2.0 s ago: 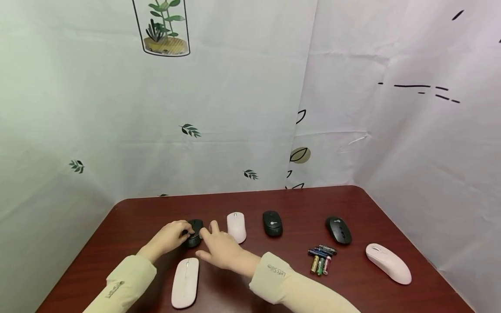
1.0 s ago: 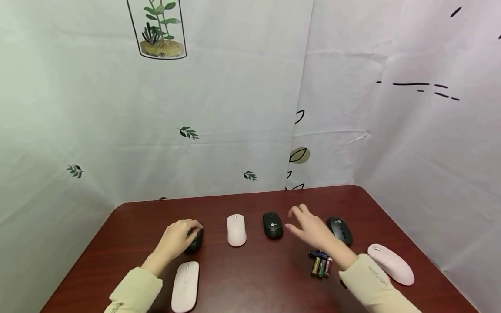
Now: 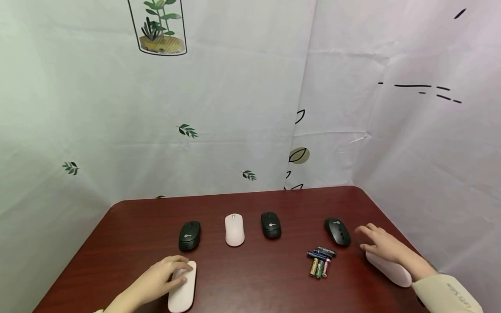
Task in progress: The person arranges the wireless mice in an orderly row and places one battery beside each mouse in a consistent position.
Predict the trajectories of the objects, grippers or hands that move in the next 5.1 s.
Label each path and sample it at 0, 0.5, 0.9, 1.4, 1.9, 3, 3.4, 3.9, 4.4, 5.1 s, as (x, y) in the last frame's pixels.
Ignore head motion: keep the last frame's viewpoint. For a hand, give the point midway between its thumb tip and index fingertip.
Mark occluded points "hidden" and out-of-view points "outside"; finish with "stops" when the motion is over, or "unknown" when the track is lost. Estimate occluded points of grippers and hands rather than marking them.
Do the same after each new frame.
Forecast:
large pale pink mouse: (391, 270) (388, 268) (389, 268) (372, 260) (341, 254) (270, 267) (251, 270) (238, 280) stops
left hand: (185, 281) (184, 288) stops
right hand: (358, 244) (372, 267) (371, 267) (355, 255) (324, 247) (253, 259) (235, 263) (221, 275) stops

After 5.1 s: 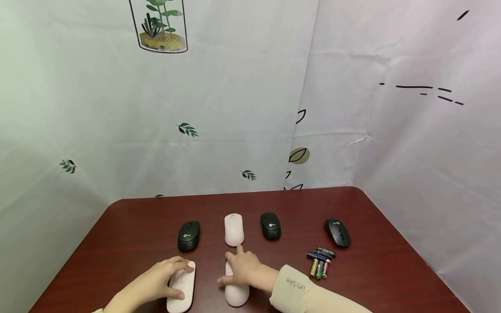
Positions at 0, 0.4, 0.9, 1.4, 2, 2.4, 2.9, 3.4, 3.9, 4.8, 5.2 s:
flat black mouse: (337, 232) (337, 232) (337, 232) (337, 232) (337, 232) (337, 232) (337, 232) (342, 234) (329, 226) (308, 223) (293, 232)
left hand: (184, 291) (184, 291) (184, 290) (184, 289) (211, 272) (237, 279) (237, 295) stops
right hand: (218, 277) (221, 266) (243, 257) (281, 236) (317, 228) (333, 230) (332, 230) (333, 229) (329, 229) (297, 219) (279, 226)

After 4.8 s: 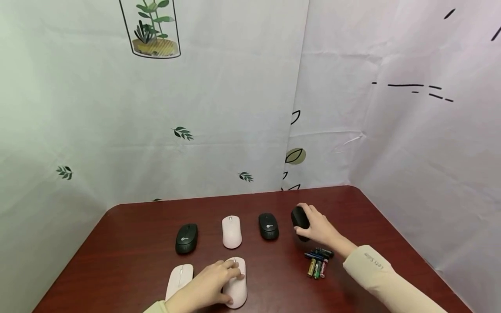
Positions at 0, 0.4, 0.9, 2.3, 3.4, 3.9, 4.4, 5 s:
flat black mouse: (301, 223) (285, 232) (279, 256) (275, 272) stops
left hand: (234, 296) (234, 296) (233, 296) (233, 295) (233, 296) (234, 295) (236, 292) (243, 277)
right hand: (293, 219) (276, 227) (267, 250) (263, 268) (263, 268) (269, 257) (282, 250) (312, 239)

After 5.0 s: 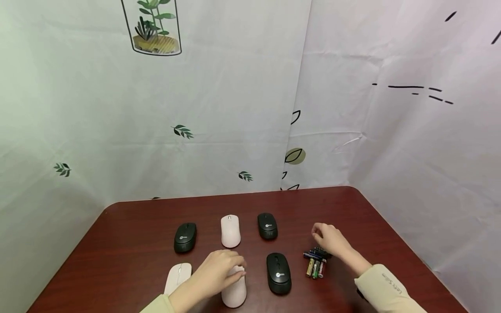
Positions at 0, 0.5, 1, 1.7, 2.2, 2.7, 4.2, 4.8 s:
blue battery: (312, 256) (312, 256) (312, 256) hidden hidden hidden (267, 218) (238, 219)
left hand: (242, 276) (283, 260) (307, 249) (316, 261) (318, 261) (311, 257) (268, 223) (239, 222)
right hand: (311, 239) (316, 229) (318, 224) (322, 227) (320, 227) (318, 229) (281, 225) (257, 223)

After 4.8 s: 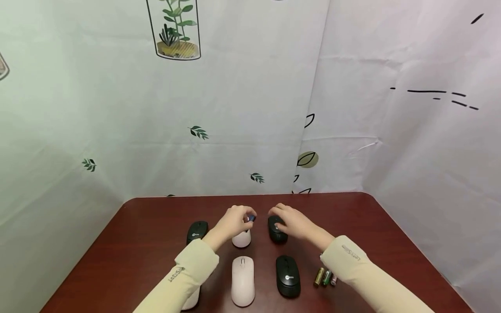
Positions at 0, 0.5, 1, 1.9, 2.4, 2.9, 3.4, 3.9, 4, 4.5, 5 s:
blue battery: (250, 218) (225, 230) (199, 232) (183, 231) hidden hidden hidden hidden hidden hidden (186, 234)
left hand: (251, 222) (223, 232) (198, 236) (178, 234) (181, 231) (182, 229) (181, 229) (182, 228) (182, 226) (197, 226) (232, 234)
right hand: (268, 223) (243, 228) (216, 237) (194, 242) (192, 246) (192, 247) (192, 248) (197, 245) (200, 242) (223, 234) (249, 228)

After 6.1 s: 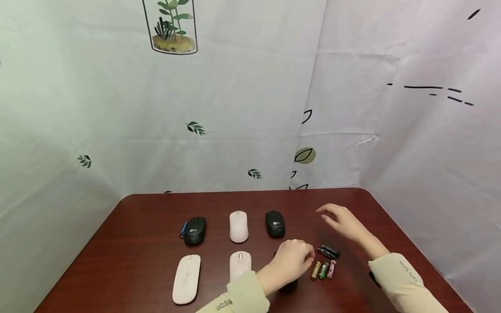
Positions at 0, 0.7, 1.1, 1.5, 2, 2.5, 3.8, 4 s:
gold battery: (315, 270) (316, 260) (317, 255) (317, 250) (285, 229) (241, 213) hidden hidden
right hand: (318, 217) (323, 219) (318, 217) (298, 215) (265, 214) (243, 219) (235, 229) (235, 230)

